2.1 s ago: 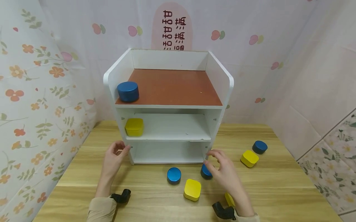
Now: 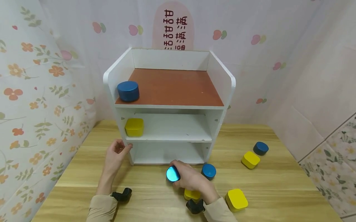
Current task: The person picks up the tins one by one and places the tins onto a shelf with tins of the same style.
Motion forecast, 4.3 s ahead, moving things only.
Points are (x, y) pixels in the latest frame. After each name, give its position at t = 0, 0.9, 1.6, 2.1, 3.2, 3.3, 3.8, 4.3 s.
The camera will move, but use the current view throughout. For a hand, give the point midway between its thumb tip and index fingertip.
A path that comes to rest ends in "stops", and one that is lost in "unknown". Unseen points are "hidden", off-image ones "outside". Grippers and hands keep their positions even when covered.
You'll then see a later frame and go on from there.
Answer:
round blue tin: (173, 175) (174, 167) (182, 160) (185, 153) (174, 119) (173, 114) (159, 98) (154, 91)
right hand: (173, 177) (173, 169) (180, 163) (183, 154) (173, 120) (172, 116) (158, 99) (153, 90)

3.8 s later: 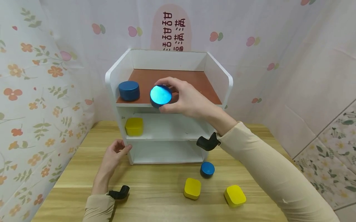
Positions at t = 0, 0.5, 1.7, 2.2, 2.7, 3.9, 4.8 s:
round blue tin: (161, 97) (156, 90) (153, 92) stops
right hand: (159, 97) (154, 89) (152, 89) (148, 73) (152, 73) (217, 121) (213, 156)

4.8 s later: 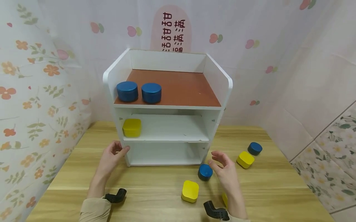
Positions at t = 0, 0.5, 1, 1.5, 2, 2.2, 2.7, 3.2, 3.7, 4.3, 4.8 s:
round blue tin: (205, 172) (205, 172) (205, 171) (207, 170) (207, 167) (207, 165) (210, 163) (206, 157) (201, 146) (195, 120) (191, 97)
right hand: (212, 158) (205, 168) (206, 170) (207, 169) (206, 167) (206, 165) (208, 162) (204, 157) (200, 146) (196, 119) (189, 96)

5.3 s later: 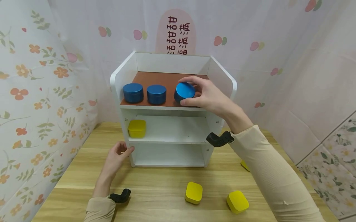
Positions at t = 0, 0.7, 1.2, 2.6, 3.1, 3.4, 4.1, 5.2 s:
right hand: (181, 93) (177, 93) (177, 95) (214, 64) (250, 69) (260, 90) (274, 137) (267, 151)

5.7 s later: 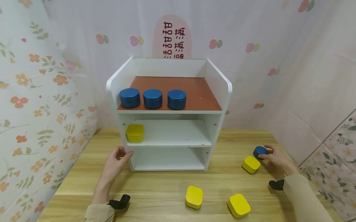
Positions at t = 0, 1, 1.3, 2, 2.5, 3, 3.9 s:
round blue tin: (260, 153) (265, 148) (265, 146) (247, 145) (240, 148) (235, 143) (216, 121)
right hand: (265, 151) (268, 149) (266, 146) (247, 144) (240, 149) (236, 144) (215, 123)

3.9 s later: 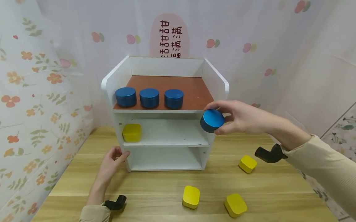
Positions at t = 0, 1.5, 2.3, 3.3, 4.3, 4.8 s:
round blue tin: (212, 121) (201, 99) stops
right hand: (212, 123) (199, 98) (203, 83) (209, 148) (226, 195) (234, 200)

